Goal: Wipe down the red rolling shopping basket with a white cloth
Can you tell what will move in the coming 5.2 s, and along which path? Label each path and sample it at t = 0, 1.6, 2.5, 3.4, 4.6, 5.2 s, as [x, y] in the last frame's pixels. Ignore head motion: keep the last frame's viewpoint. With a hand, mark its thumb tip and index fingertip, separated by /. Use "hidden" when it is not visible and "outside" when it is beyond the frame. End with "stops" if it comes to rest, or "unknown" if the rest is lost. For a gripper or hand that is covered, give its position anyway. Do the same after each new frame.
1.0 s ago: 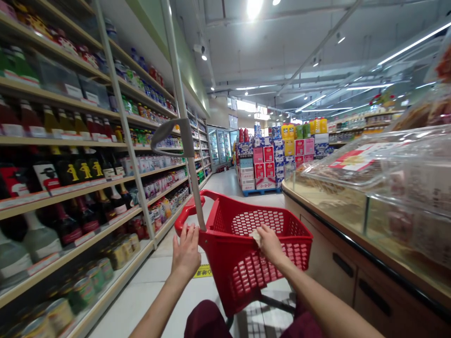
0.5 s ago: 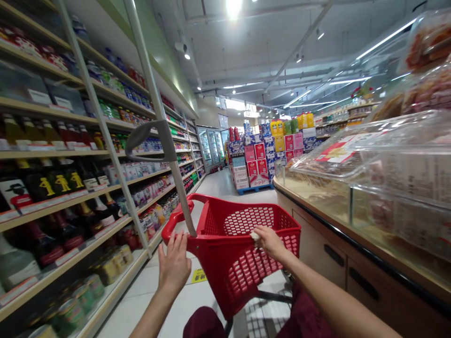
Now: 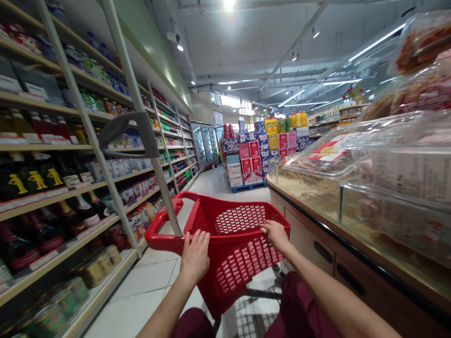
white cloth: [264, 229] hidden [273, 225] [261, 226] [247, 230] [252, 228]
left hand: [205, 254]/[210, 234] [216, 258]/[216, 236] [217, 260]/[218, 236] [222, 258]/[218, 235] stops

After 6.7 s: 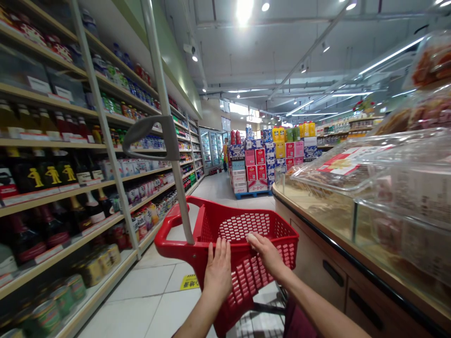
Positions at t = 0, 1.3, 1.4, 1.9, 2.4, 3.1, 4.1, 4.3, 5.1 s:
white cloth: [249, 238] [198, 239] [218, 239] [199, 240] [229, 249] [254, 240] [284, 238] [292, 248] [268, 249]
left hand: [229, 268]/[229, 242] [185, 257]/[190, 237] [184, 258]/[190, 238] [186, 260]/[192, 236] [184, 259]/[191, 236] [190, 253]/[192, 228] [215, 260]/[221, 239] stops
right hand: [259, 244]/[250, 237] [214, 251]/[204, 237] [225, 248]/[216, 234] [204, 251]/[195, 242] [234, 268]/[223, 262] [262, 258]/[252, 249] [290, 253]/[281, 241] [298, 254]/[287, 244] [274, 256]/[261, 244]

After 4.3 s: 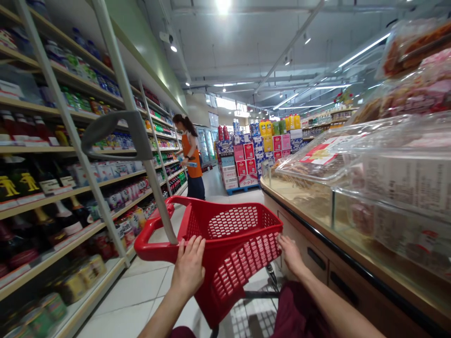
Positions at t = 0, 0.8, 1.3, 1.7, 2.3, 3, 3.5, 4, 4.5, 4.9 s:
red rolling shopping basket: [221, 246] [222, 250] [220, 247] [221, 245] [217, 249] [216, 254] [215, 254] [214, 251] [218, 253] [218, 251]
white cloth: [279, 239] [255, 244] [236, 245] [223, 253] [196, 271] [168, 230] [144, 201] [148, 190] [159, 211] [182, 246]
left hand: [198, 264]/[205, 240] [202, 264]/[206, 240] [201, 266]/[205, 241] [202, 266]/[206, 241] [163, 264]/[165, 241] [164, 268]/[165, 242] stops
right hand: [284, 245]/[274, 236] [260, 251]/[248, 240] [247, 255]/[234, 245] [232, 262]/[220, 253] [205, 273]/[188, 265] [167, 245]/[152, 243] [154, 211]/[138, 210] [160, 216]/[147, 212] [168, 233]/[156, 230] [198, 248]/[183, 242]

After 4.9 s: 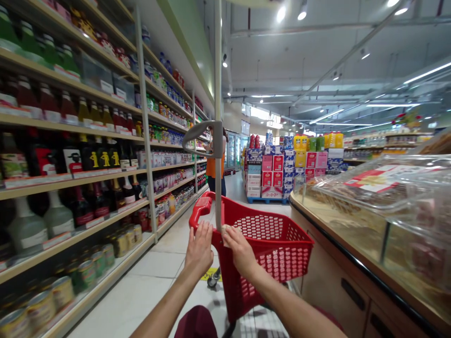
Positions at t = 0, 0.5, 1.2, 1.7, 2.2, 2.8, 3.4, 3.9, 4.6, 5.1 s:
red rolling shopping basket: [254, 248] [255, 246] [253, 234] [249, 237] [243, 236] [240, 244] [249, 240] [249, 239] [245, 241] [249, 240]
white cloth: [225, 233] [235, 233] [254, 230] [266, 228] [273, 220] [273, 222] [270, 219] [237, 218] [230, 224] [237, 220]
left hand: [209, 249]/[212, 226] [210, 248]/[213, 226] [227, 245]/[227, 226] [245, 235]/[240, 218] [240, 223]/[235, 212] [244, 232]/[238, 219] [251, 230]/[250, 217] [233, 223]/[235, 216] [220, 230]/[223, 219] [230, 226]/[232, 217]
right hand: [237, 239]/[226, 229] [245, 245]/[235, 230] [257, 236]/[248, 225] [271, 238]/[263, 225] [279, 222]/[272, 222] [276, 223]/[266, 218] [274, 222]/[267, 212] [270, 224]/[266, 215] [265, 229]/[260, 221] [273, 227]/[267, 220]

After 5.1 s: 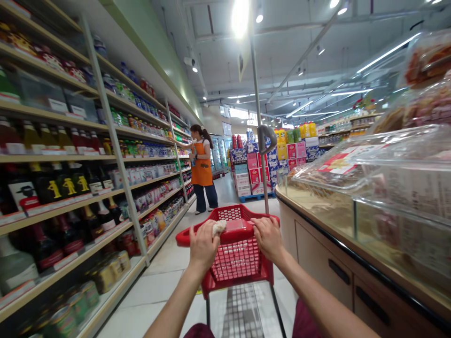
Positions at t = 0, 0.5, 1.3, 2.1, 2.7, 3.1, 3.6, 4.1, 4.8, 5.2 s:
red rolling shopping basket: [234, 244] [233, 246] [228, 247] [229, 249] [232, 247] [232, 245] [228, 248] [224, 251] stops
white cloth: [219, 226] [223, 228] [244, 229] [240, 226] [222, 224] [242, 223] [220, 224] [221, 229] [202, 232] [197, 233]
left hand: [212, 234]/[214, 224] [220, 235]/[222, 225] [238, 233]/[242, 225] [240, 235]/[240, 223] [227, 225]/[228, 221] [242, 225]/[244, 221] [224, 228]/[226, 221] [221, 232]/[223, 225] [205, 238]/[209, 228] [199, 240]/[202, 229]
right hand: [256, 226]/[250, 219] [249, 229]/[244, 222] [250, 231]/[249, 213] [253, 231]/[250, 214] [257, 227]/[254, 211] [269, 214]/[267, 203] [262, 218]/[261, 205] [249, 224]/[247, 212] [248, 226]/[243, 222] [249, 225]/[246, 221]

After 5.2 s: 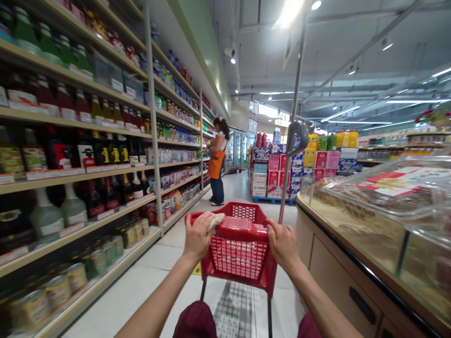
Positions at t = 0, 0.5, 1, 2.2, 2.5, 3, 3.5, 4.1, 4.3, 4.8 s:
red rolling shopping basket: [238, 244] [237, 243] [247, 246] [251, 245] [252, 244] stops
white cloth: [217, 220] [208, 219] [234, 224] [233, 223] [264, 227] [246, 224] [222, 220] [235, 222] stops
left hand: [218, 227]/[222, 217] [212, 225]/[216, 216] [230, 228]/[233, 220] [235, 227]/[239, 218] [258, 232]/[263, 225] [244, 230]/[249, 222] [226, 224]/[228, 217] [233, 224]/[236, 218] [226, 227]/[231, 219] [231, 226]/[234, 218]
right hand: [270, 226]/[265, 220] [255, 228]/[251, 221] [277, 222]/[273, 215] [283, 226]/[277, 219] [283, 228]/[277, 220] [287, 227]/[280, 220] [287, 227]/[280, 220] [290, 228]/[282, 220] stops

